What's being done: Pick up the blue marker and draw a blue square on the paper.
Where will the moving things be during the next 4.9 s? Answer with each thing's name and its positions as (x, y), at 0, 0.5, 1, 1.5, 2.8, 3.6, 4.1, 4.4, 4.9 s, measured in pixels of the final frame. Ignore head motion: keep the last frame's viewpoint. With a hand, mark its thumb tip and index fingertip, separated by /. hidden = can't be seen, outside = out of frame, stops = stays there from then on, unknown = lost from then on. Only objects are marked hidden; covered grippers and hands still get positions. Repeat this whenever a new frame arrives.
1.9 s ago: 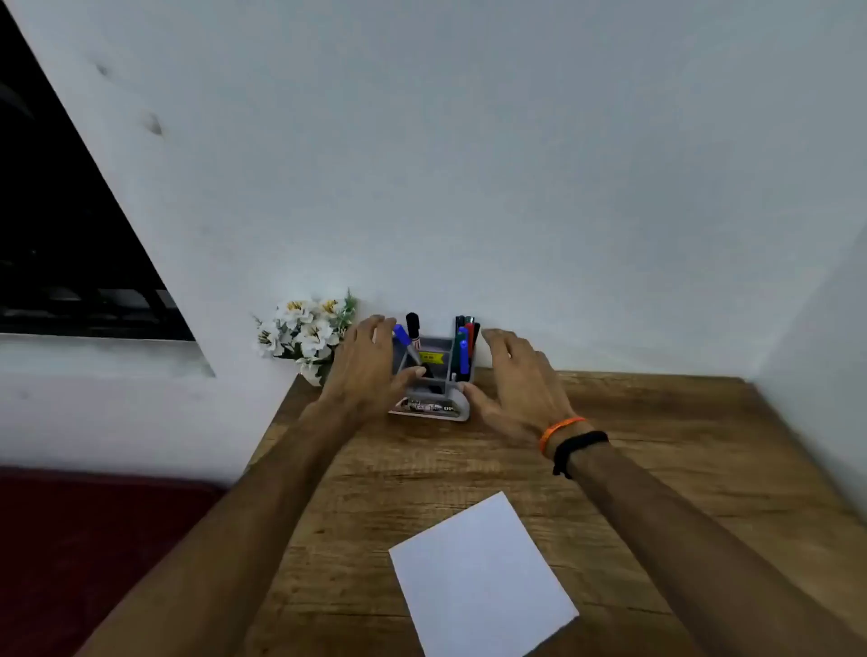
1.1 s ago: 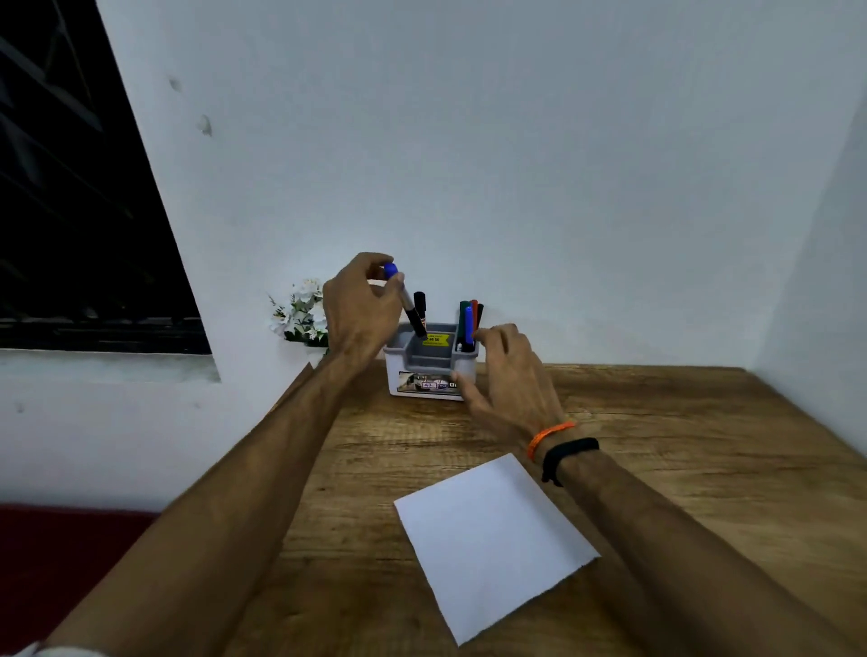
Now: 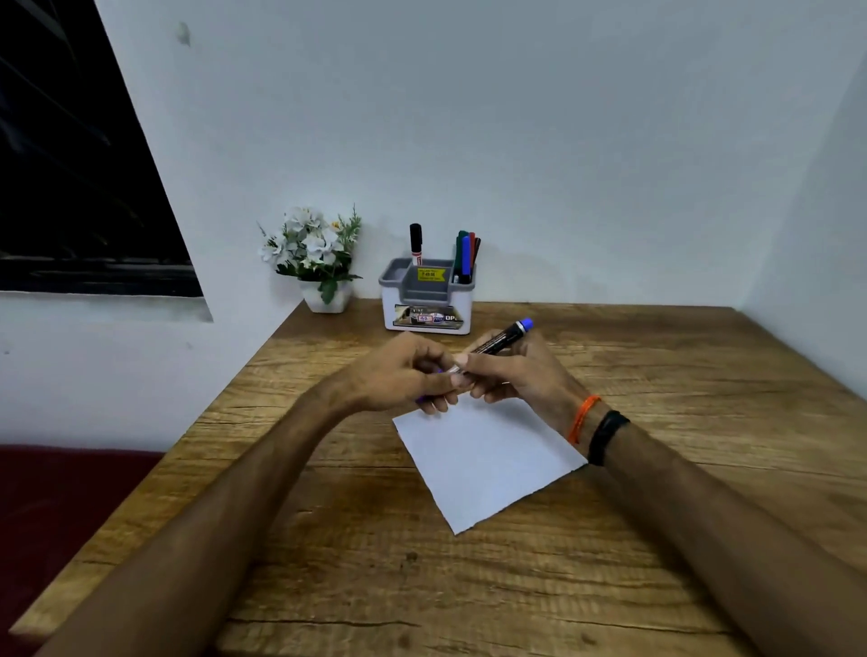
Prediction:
blue marker with black and silver barrel: (493, 344) (492, 361) (489, 364) (494, 366) (461, 411) stops
blue marker cap: (417, 351) (429, 381) (424, 382) (394, 393) (382, 392) stops
left hand: (460, 379)/(457, 388) (469, 374)/(466, 394) (470, 383)/(478, 385) (440, 437)/(438, 410) (416, 422)/(433, 402) (419, 424)/(437, 403) (417, 423)/(434, 404) (425, 427)/(439, 405) (429, 423)/(446, 403)
right hand: (455, 355)/(459, 368) (457, 365)/(471, 375) (461, 365)/(475, 374) (475, 360)/(463, 364) (417, 430)/(413, 427) (415, 436)/(411, 435) (415, 437)/(411, 437) (417, 434)/(413, 435) (420, 432)/(416, 431)

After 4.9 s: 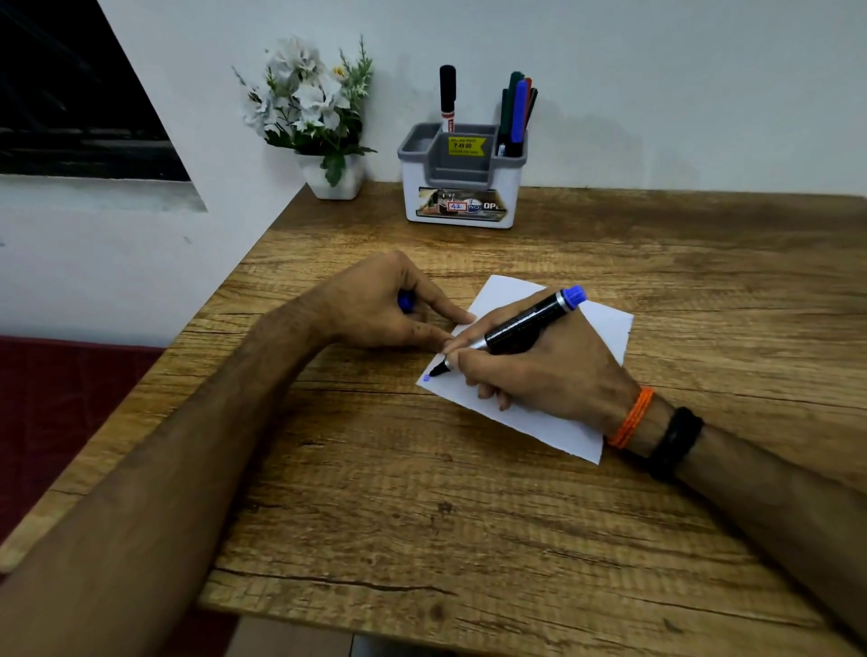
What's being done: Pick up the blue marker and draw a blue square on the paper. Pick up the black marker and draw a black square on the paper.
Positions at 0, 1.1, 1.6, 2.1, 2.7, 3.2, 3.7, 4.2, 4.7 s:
blue marker with black and silver barrel: (509, 332) (521, 320) (557, 266) (542, 267) (513, 252) (511, 259) (476, 207) (433, 40) (447, 124)
blue marker cap: (406, 301) (407, 300) (425, 272) (447, 268) (450, 238) (452, 248) (444, 142) outside (430, 97)
left hand: (469, 345)/(489, 317) (453, 343)/(474, 320) (443, 286)/(457, 267) (459, 287)/(470, 261) (437, 199)/(465, 239) (441, 208)/(461, 244) (461, 172)/(436, 148) outside (452, 119)/(430, 82)
right hand: (456, 354)/(451, 352) (460, 337)/(457, 341) (523, 256)/(499, 262) (513, 261)/(501, 265) (531, 240)/(510, 257) (521, 250)/(503, 262) (475, 242)/(479, 223) (494, 185)/(504, 143) (496, 186)/(498, 146)

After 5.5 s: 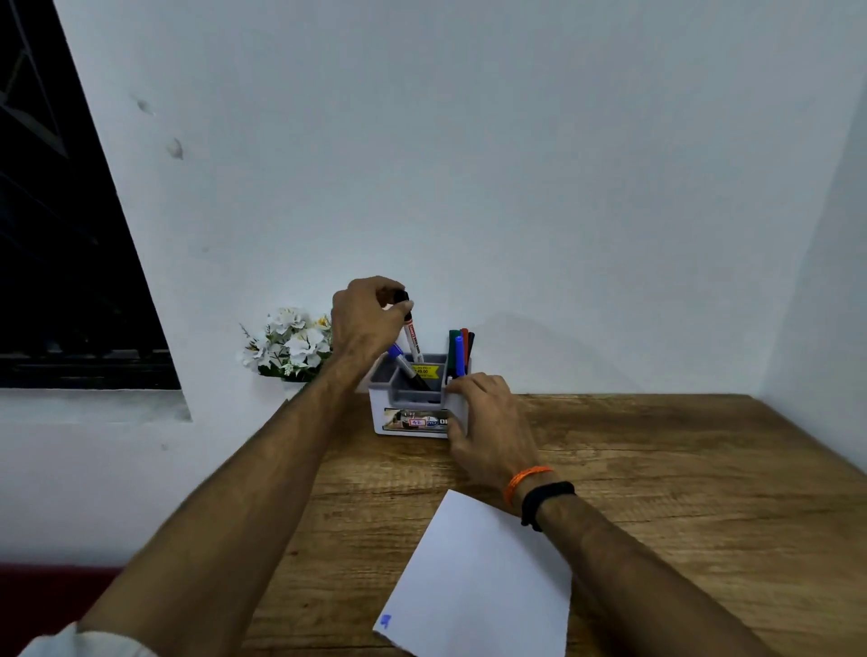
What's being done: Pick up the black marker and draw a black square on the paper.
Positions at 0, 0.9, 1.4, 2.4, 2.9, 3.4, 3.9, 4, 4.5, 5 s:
black marker with white barrel: (410, 329) (464, 471) (474, 504) (489, 501) (464, 546) (461, 555) stops
black marker cap: (402, 301) (401, 422) (400, 524) (368, 520) (365, 532) stops
left hand: (409, 298)/(398, 285) (426, 504)/(428, 496) (447, 519)/(449, 533) (430, 543)/(431, 512) (412, 560)/(429, 536) (412, 573)/(431, 537) (412, 574)/(431, 541) (412, 574)/(431, 540) (414, 576)/(431, 543) (415, 578)/(430, 549)
right hand: (446, 413)/(445, 380) (442, 478)/(430, 488) (434, 502)/(452, 515) (461, 493)/(448, 499) (409, 573)/(400, 570) (412, 578)/(404, 580) stops

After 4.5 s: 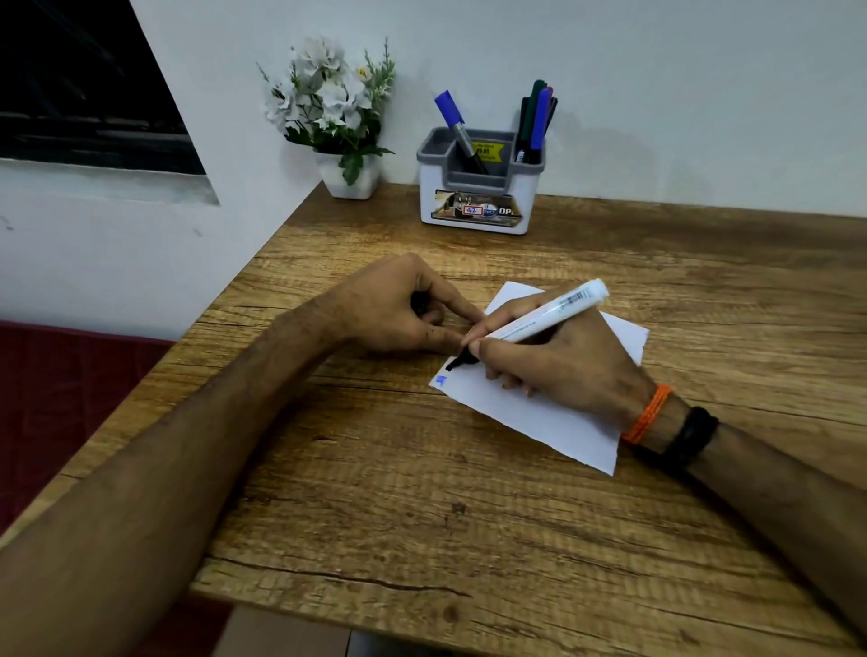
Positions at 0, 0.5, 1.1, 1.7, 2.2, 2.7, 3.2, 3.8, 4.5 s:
black marker with white barrel: (530, 324) (530, 323) (579, 274) (552, 269) (513, 268) (502, 273) (494, 245) (531, 165) (474, 99)
black marker cap: (420, 302) (420, 302) (422, 271) (454, 264) (460, 250) (452, 256) (485, 199) (545, 93) (478, 45)
left hand: (473, 343)/(493, 316) (474, 345)/(493, 320) (446, 285)/(463, 257) (464, 283)/(472, 257) (448, 224)/(471, 243) (445, 218)/(471, 252) (489, 199)/(462, 158) (475, 237)/(446, 213) (466, 241)/(446, 225)
right hand: (476, 343)/(468, 343) (477, 345)/(469, 345) (545, 257)/(508, 265) (542, 249)/(514, 255) (537, 259)/(517, 272) (513, 275)/(503, 261) (470, 295)/(497, 182) (499, 168)/(534, 54) (463, 106)/(470, 11)

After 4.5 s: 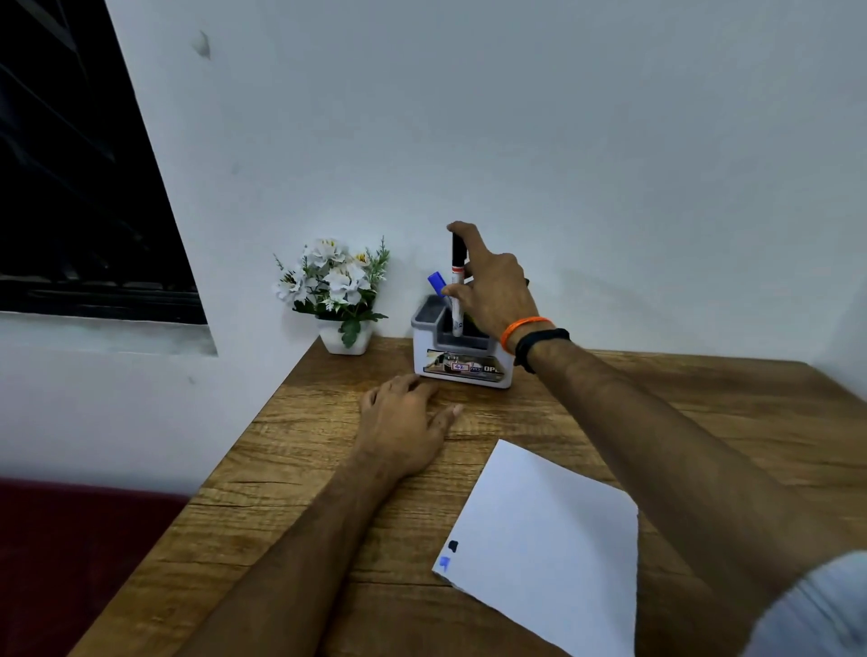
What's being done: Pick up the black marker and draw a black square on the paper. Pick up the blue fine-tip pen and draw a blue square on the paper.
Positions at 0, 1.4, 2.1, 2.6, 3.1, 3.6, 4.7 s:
black marker with white barrel: (458, 283) (450, 311) stops
blue fine-tip pen: (514, 305) (514, 305) (514, 305) (516, 295) (526, 378) (522, 415) (545, 421)
black marker cap: (459, 249) (442, 289) stops
slim blue pen cap: (515, 298) (515, 298) (515, 298) (516, 273) (492, 323) (477, 404) (467, 434)
left hand: (457, 401)/(436, 381) (457, 402)/(436, 382) (457, 402)/(436, 381) (456, 402)/(436, 381) (462, 346)/(468, 350) (473, 403)/(475, 396) (520, 445)/(520, 433)
right hand: (449, 288)/(452, 224) (484, 346)/(465, 331) (497, 312)/(513, 311) (512, 284)/(520, 279) (494, 336)/(497, 341) (530, 430)/(532, 419) (533, 412)/(528, 417)

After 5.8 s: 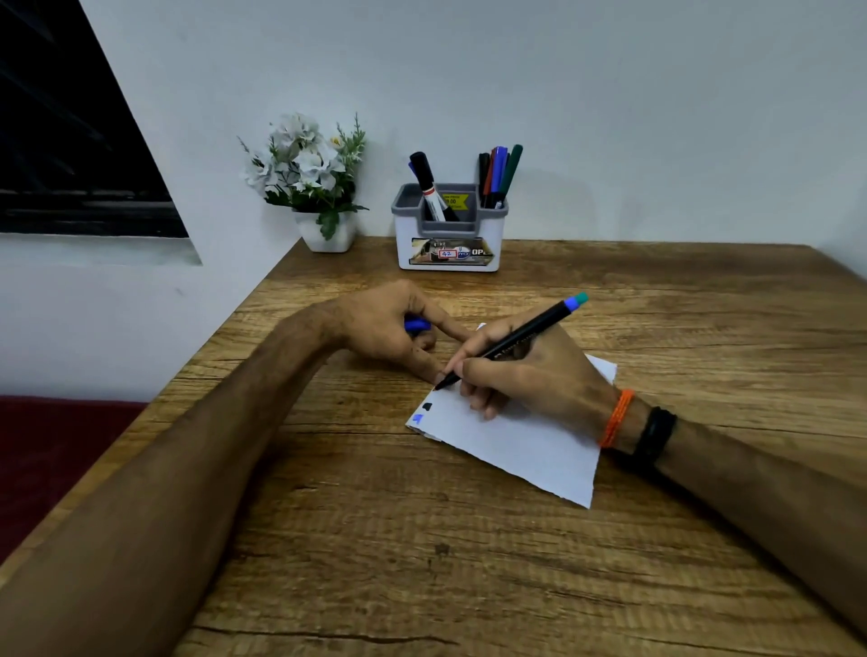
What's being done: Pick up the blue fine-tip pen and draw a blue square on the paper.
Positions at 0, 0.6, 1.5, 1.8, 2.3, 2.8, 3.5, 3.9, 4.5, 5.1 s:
blue fine-tip pen: (512, 340) (507, 348) (511, 344) (510, 346) (512, 346) (515, 343) (566, 282) (526, 288) (502, 288) (503, 267)
slim blue pen cap: (417, 325) (417, 326) (417, 326) (417, 326) (417, 326) (417, 327) (445, 291) (444, 289) (456, 273) (443, 251)
left hand: (443, 377)/(478, 339) (443, 379)/(481, 340) (448, 377)/(482, 340) (447, 376)/(481, 340) (449, 376)/(482, 341) (447, 377)/(480, 343) (455, 302)/(468, 297) (466, 297)/(473, 286) (467, 242)/(465, 281) (473, 256)/(464, 241)
right hand: (461, 366)/(451, 371) (455, 376)/(448, 379) (456, 372)/(449, 376) (457, 374)/(449, 378) (458, 374)/(451, 380) (459, 372)/(454, 376) (530, 275)/(512, 279) (529, 272)/(498, 275) (510, 287)/(512, 296) (509, 269)/(511, 266)

